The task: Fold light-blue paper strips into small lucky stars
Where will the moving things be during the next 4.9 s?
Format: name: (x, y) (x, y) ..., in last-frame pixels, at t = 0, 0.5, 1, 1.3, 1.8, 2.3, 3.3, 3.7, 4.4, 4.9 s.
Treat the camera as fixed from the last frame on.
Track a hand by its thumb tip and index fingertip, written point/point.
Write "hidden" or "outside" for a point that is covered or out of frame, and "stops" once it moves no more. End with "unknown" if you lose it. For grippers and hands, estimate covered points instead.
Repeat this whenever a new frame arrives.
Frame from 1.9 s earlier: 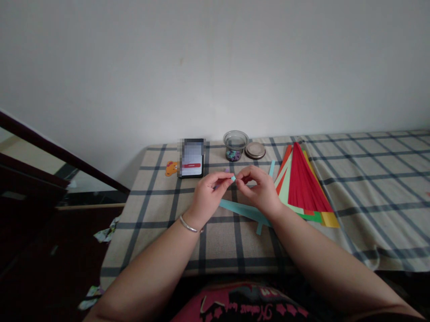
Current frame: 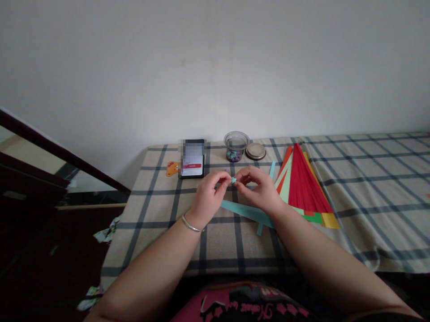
small light-blue paper star: (234, 180) (234, 181) (234, 179) (245, 156) (241, 146) hidden hidden hidden hidden hidden
single light-blue paper strip: (272, 173) (272, 173) (272, 173) (272, 173) (272, 173) (272, 173) (272, 173) (269, 198) (252, 196) (239, 196)
left hand: (230, 180)/(231, 181) (229, 180)/(231, 181) (227, 178)/(231, 177) (227, 180)/(232, 178) (224, 176)/(227, 173) (217, 169)/(222, 169) (224, 175)/(226, 173) (226, 175)/(227, 174) (230, 180)/(231, 175) (230, 181)/(233, 179)
right hand: (235, 183)/(236, 181) (237, 180)/(237, 182) (235, 181)/(237, 180) (243, 158)/(247, 159) (242, 148)/(244, 148) (250, 162)/(249, 163) (270, 170)/(270, 161) (270, 169)/(269, 160) (255, 167)/(252, 163) (237, 179)/(235, 176)

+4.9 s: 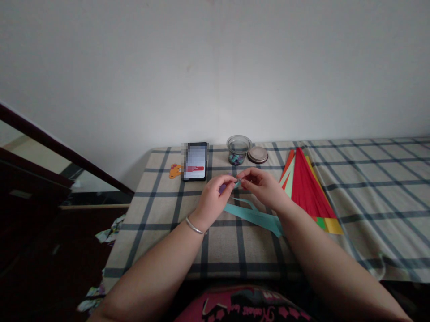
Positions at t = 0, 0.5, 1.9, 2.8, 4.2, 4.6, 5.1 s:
single light-blue paper strip: (242, 200) (241, 200) (238, 182) (225, 202) (228, 193) (232, 188) (231, 183)

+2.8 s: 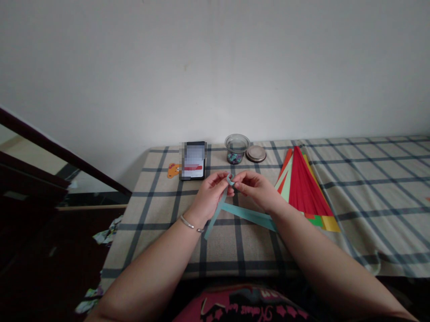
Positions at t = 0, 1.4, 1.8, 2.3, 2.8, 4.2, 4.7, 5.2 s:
single light-blue paper strip: (222, 199) (226, 191) (230, 186) (229, 181) (232, 181) (234, 180) (233, 180) (232, 184)
left hand: (232, 179)/(229, 177) (235, 182)/(232, 182) (236, 181)/(231, 178) (232, 182)/(234, 177) (230, 181)/(232, 177) (234, 181)/(228, 182) (236, 182)/(238, 182) (233, 190)/(243, 176)
right hand: (234, 185)/(233, 183) (236, 184)/(230, 174) (236, 183)/(234, 180) (234, 182)/(233, 180) (233, 181)/(237, 184) (237, 176)/(241, 181) (241, 174)/(244, 179) (244, 172)/(249, 177)

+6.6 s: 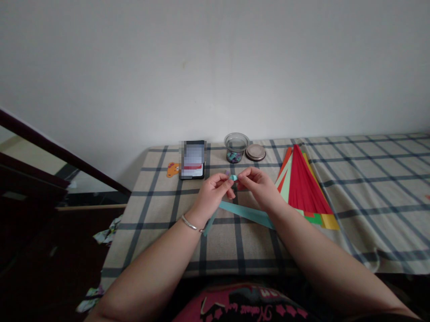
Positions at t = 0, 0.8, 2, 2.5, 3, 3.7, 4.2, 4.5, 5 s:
single light-blue paper strip: (232, 179) (231, 180) (234, 181) (205, 230) (232, 179) stops

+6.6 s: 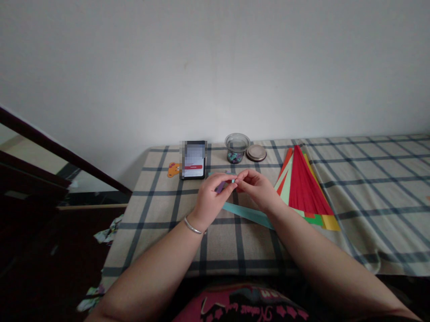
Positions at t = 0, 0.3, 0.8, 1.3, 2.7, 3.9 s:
single light-blue paper strip: (234, 181) (237, 173) (243, 173) (242, 175) (258, 167) (249, 172)
left hand: (235, 184)/(236, 180) (229, 178)/(229, 175) (232, 180)/(232, 179) (236, 185)/(236, 185) (234, 182)/(236, 178) (234, 181)/(233, 180)

